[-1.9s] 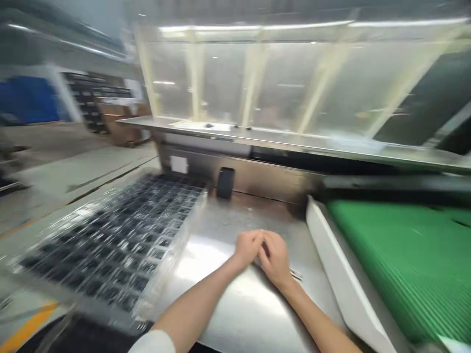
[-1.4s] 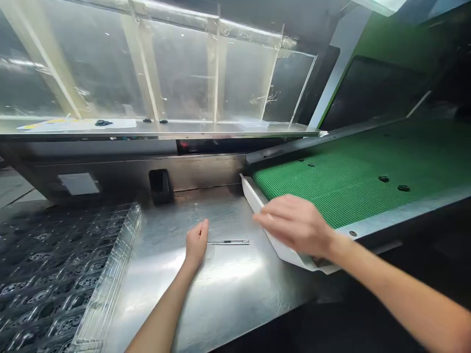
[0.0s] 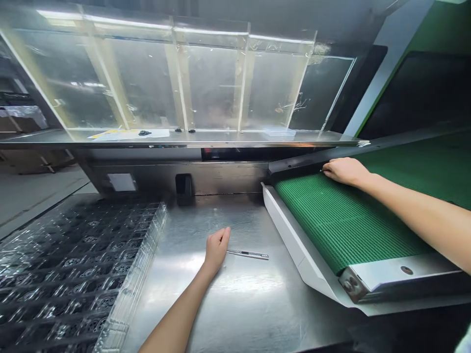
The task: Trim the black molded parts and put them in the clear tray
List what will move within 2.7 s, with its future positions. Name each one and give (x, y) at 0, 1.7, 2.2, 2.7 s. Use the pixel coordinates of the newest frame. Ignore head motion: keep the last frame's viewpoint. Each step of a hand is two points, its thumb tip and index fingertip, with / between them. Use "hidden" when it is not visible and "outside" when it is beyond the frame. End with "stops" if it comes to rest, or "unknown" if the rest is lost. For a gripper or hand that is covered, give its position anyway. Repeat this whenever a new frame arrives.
flat oval black molded part: hidden (447, 206) (451, 202) (301, 258)
flat oval black molded part: outside outside (437, 211) (307, 261)
left hand: (229, 228)/(221, 244) (240, 234)/(238, 240) (243, 238)/(241, 238) (226, 224)/(231, 232)
right hand: (322, 170)/(323, 171) (444, 191)/(457, 201) (422, 181)/(448, 201) (291, 263)/(276, 256)

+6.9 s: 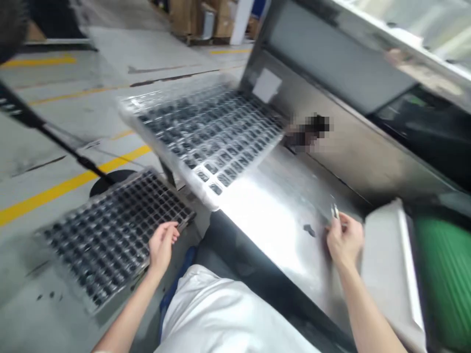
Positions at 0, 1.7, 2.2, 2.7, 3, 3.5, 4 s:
slim utility knife: (336, 212) hidden hidden hidden (367, 220) (361, 218) (368, 215)
small black molded part: hidden (332, 219) (326, 208) hidden hidden hidden hidden
left hand: (172, 227)/(175, 226) (347, 215)/(332, 216) (329, 207)/(333, 210) (356, 213)/(343, 212) (361, 217)/(347, 216) (359, 219)/(350, 216) (360, 214)/(345, 208)

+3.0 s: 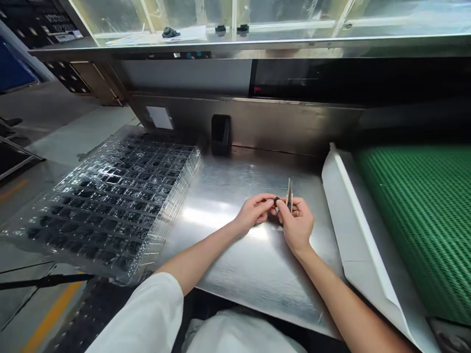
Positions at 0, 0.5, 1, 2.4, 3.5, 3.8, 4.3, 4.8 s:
slim utility knife: (290, 196) (286, 197) (290, 189) (277, 203) (279, 202) (279, 203) (279, 203) (279, 199)
small black molded part: (277, 200) (274, 202) (269, 196) (265, 191) stops
left hand: (276, 202)/(278, 199) (276, 204)/(280, 199) (273, 199)/(270, 194) (267, 194)/(264, 189) stops
right hand: (277, 200)/(279, 203) (278, 199)/(276, 203) (290, 196)/(280, 196) (278, 200)/(276, 211) (278, 201)/(275, 211) (278, 201)/(276, 211) (279, 201)/(276, 211) (283, 199)/(279, 209)

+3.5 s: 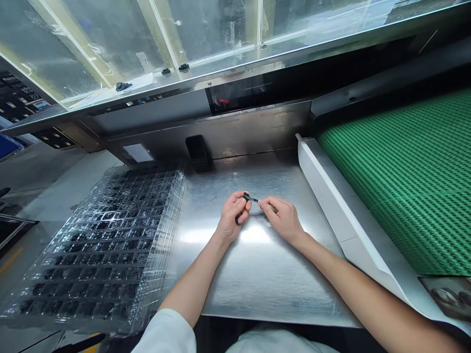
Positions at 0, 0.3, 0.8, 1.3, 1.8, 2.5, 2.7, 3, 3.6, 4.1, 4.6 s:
slim utility knife: (263, 203) (263, 203) (263, 204) (262, 200) (270, 206) (250, 226) (257, 222) (263, 214) (269, 206) (269, 206) (264, 198)
small black molded part: (247, 196) (247, 196) (247, 197) (246, 196) (258, 207) (239, 203) (240, 205) hidden hidden hidden hidden
small black molded part: hidden hidden hidden hidden hidden (243, 220) (248, 215) (254, 207) (256, 205) (255, 203) (250, 200)
left hand: (247, 199)/(246, 195) (247, 200)/(246, 195) (247, 200)/(247, 195) (247, 199)/(247, 195) (259, 206)/(258, 206) (240, 197)/(239, 202) (242, 199)/(240, 201) (250, 199)/(252, 207) (256, 207)/(253, 205) (257, 208)/(259, 201) (252, 204)/(254, 198)
right hand: (260, 202)/(263, 212) (260, 202)/(263, 212) (261, 202)/(263, 212) (264, 199)/(266, 209) (260, 202)/(266, 213) (247, 223)/(241, 221) (249, 218)/(245, 214) (256, 211)/(251, 204) (257, 205)/(254, 201) (258, 204)/(253, 202) (263, 201)/(257, 197)

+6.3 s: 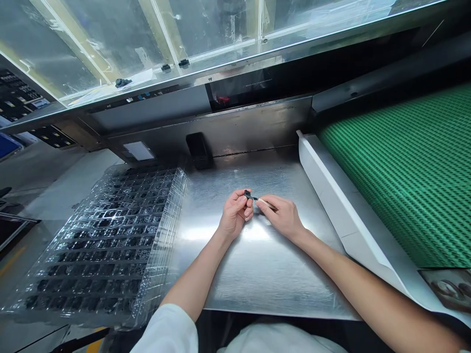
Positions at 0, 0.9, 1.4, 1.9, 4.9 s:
slim utility knife: (265, 203) (272, 202) (271, 202) (274, 199) (259, 202)
small black molded part: (247, 194) (258, 200) (256, 199) (255, 198) hidden
left hand: (249, 198)/(249, 192) (260, 204)/(261, 199) (257, 202)/(259, 198) (258, 202)/(259, 197) (54, 228)/(60, 221)

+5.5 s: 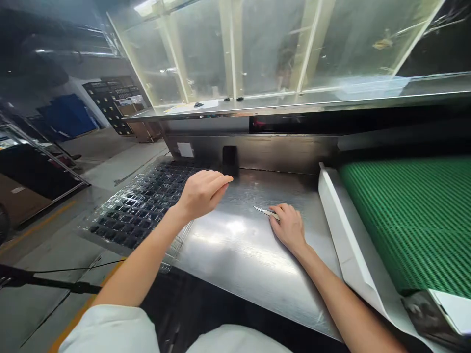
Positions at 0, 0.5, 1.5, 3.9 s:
slim utility knife: (268, 213) (274, 213) hidden (284, 220)
left hand: (226, 185)/(232, 184) (270, 202)/(268, 202) (279, 212)/(270, 220) (273, 204)/(272, 214)
right hand: (273, 214)/(268, 210) (271, 215)/(271, 214) (274, 215)/(272, 214) outside

